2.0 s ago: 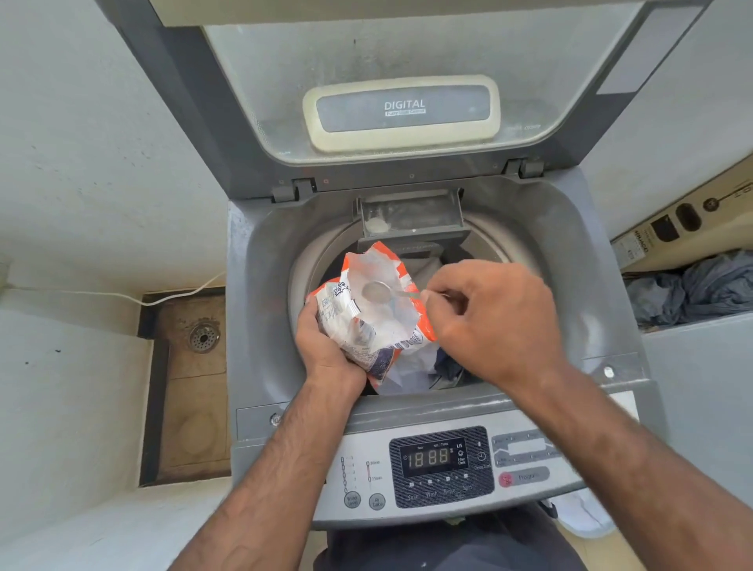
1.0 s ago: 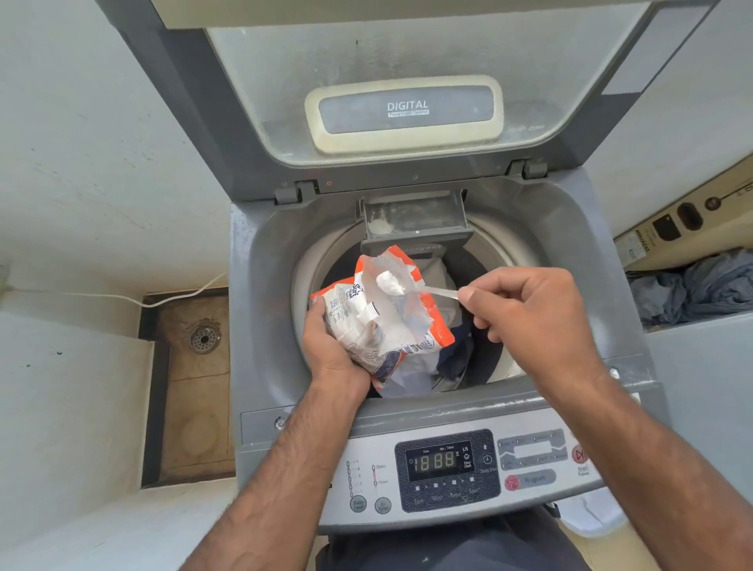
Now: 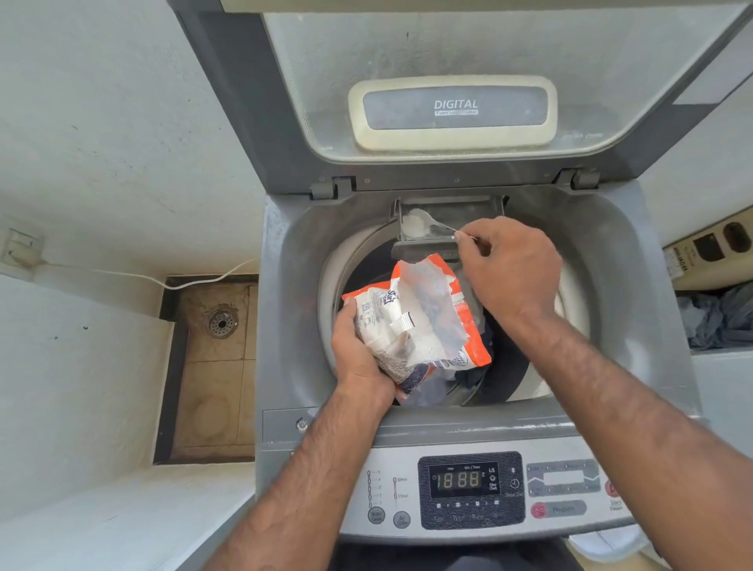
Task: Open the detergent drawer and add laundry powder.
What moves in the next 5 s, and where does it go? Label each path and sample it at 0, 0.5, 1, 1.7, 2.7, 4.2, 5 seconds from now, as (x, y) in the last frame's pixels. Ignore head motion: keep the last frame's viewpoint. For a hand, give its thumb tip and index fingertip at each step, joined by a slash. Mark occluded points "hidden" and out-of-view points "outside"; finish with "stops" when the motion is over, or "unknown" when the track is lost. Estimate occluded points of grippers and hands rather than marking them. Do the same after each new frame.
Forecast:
orange and white laundry powder packet: (418, 324) (417, 322) (427, 324) (678, 370) hidden outside outside
small clear plastic spoon: (435, 225) (463, 242) (449, 322) (639, 369) hidden hidden hidden
left hand: (360, 298)/(390, 294) (366, 295)/(395, 291) (380, 297)/(419, 289) (588, 300)/(640, 313) outside outside outside
right hand: (467, 224)/(464, 237) (516, 237)/(512, 250) (468, 319)/(469, 327) outside unknown

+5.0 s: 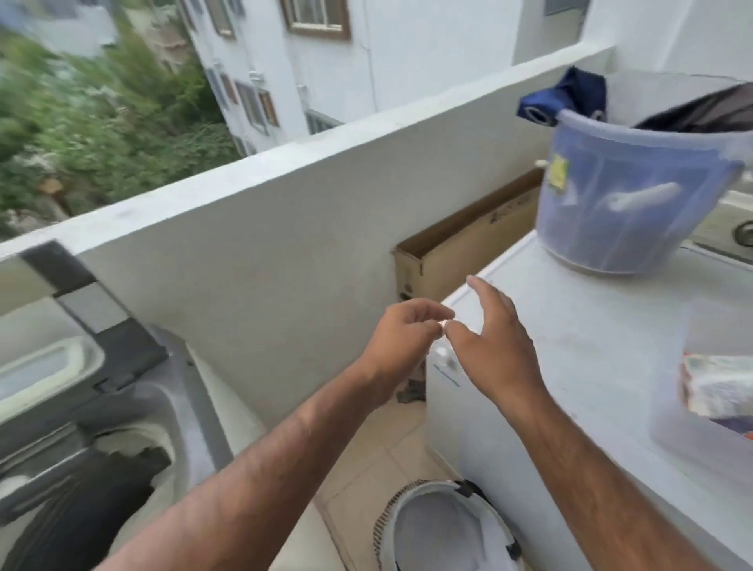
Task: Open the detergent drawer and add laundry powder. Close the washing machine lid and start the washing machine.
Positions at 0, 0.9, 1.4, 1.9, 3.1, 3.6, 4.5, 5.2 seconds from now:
grey detergent drawer: (41, 467) (41, 467) (39, 471) (42, 463) outside outside hidden hidden
grey and cream washing machine lid with window: (47, 341) (47, 341) (47, 341) (47, 341) (47, 341) (1, 356) outside outside
left hand: (438, 332)/(457, 322) (8, 492)/(26, 476) outside/(7, 505) outside/(18, 488) outside outside outside outside
right hand: (450, 317)/(469, 271) (34, 491)/(56, 462) (31, 476)/(32, 490) (27, 454)/(42, 464) outside outside outside outside

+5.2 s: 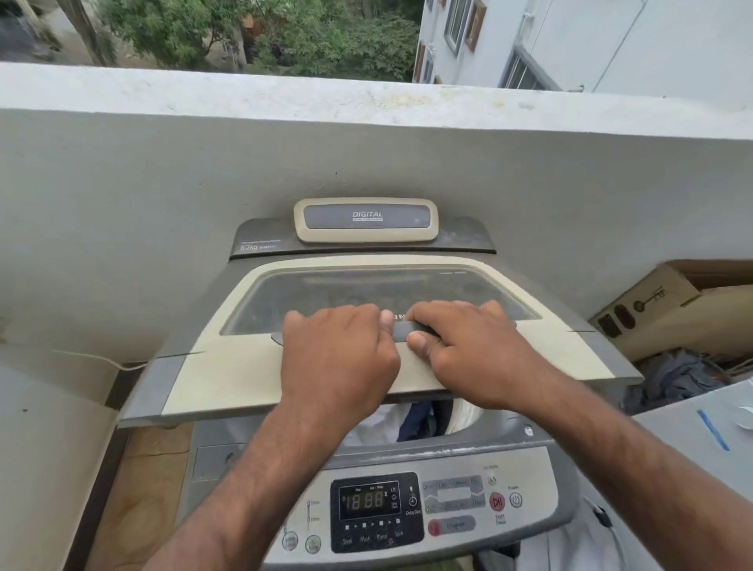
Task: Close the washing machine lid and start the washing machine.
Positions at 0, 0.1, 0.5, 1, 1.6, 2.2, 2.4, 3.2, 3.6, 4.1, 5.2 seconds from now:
grey and cream washing machine lid with window: (379, 318) (380, 326) (380, 345) stops
left hand: (378, 304)/(372, 338) (378, 320)/(371, 354) (374, 365)/(368, 394) (376, 394)/(369, 418) (376, 411)/(365, 402) (376, 445)/(366, 389) (380, 446)/(365, 390) (382, 449)/(368, 390) (384, 449)/(368, 390) (385, 449)/(369, 390) (346, 455)/(369, 390)
right hand: (411, 327)/(414, 339) (408, 343)/(417, 357) (400, 386)/(403, 390) (395, 412)/(396, 411) (418, 418)/(414, 382) (534, 542)/(523, 483) (540, 558)/(530, 489) outside/(520, 505) outside/(515, 502) outside/(518, 497) outside/(458, 525)

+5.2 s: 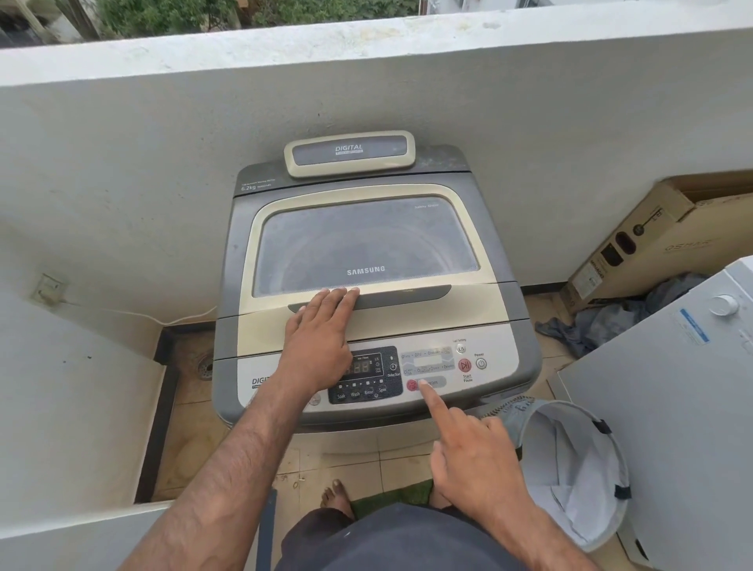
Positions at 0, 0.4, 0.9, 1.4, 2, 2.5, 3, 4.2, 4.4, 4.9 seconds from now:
left hand: (335, 332)/(351, 282) (333, 328)/(343, 286) (309, 313)/(362, 337) (303, 316)/(357, 337) stops
right hand: (436, 439)/(424, 371) (431, 443)/(424, 373) (428, 446)/(421, 375) (424, 445)/(422, 378) (417, 433)/(419, 370) (410, 435)/(413, 373) (407, 440)/(413, 377) (405, 443)/(412, 373) (408, 443)/(413, 373) (412, 434)/(414, 370)

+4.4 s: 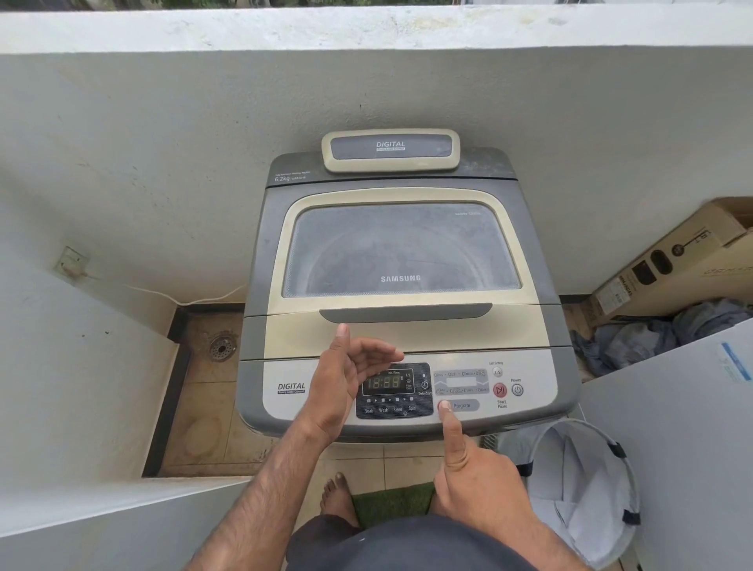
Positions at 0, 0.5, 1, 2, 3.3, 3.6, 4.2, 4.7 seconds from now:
left hand: (340, 327)/(389, 351) (338, 328)/(389, 352) (337, 327)/(389, 351) (340, 327)/(389, 352) (356, 337)/(393, 347) stops
right hand: (436, 466)/(449, 397) (442, 459)/(449, 393) (434, 460)/(446, 393) (447, 480)/(454, 403) (406, 343)/(374, 357) (405, 342)/(374, 357) (404, 340)/(374, 357) (404, 354)/(377, 366)

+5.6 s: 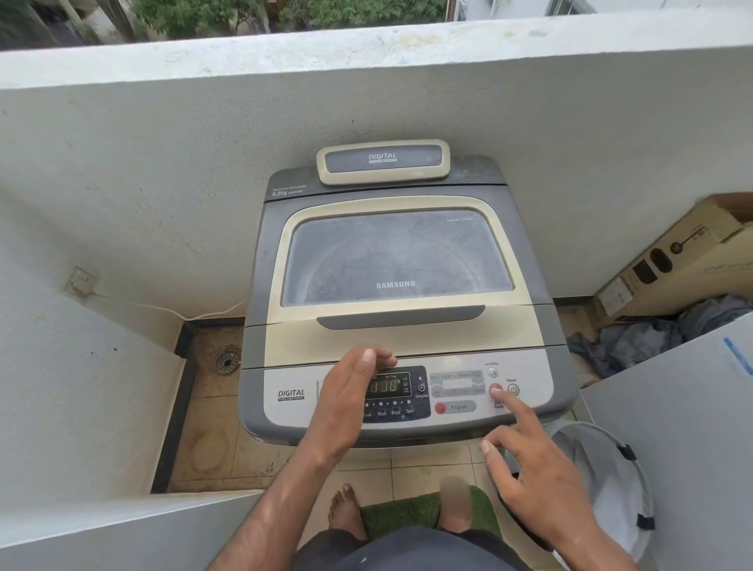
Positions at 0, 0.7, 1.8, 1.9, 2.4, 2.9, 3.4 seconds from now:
left hand: (367, 354)/(390, 358) (341, 430)/(352, 406) (339, 418)/(341, 407) (338, 414)/(339, 403) (326, 376)/(325, 348) (327, 375)/(321, 353) (325, 374)/(319, 354)
right hand: (481, 446)/(486, 460) (473, 454)/(485, 467) (484, 393)/(491, 405) (484, 383)/(491, 397) (514, 340)/(515, 324) stops

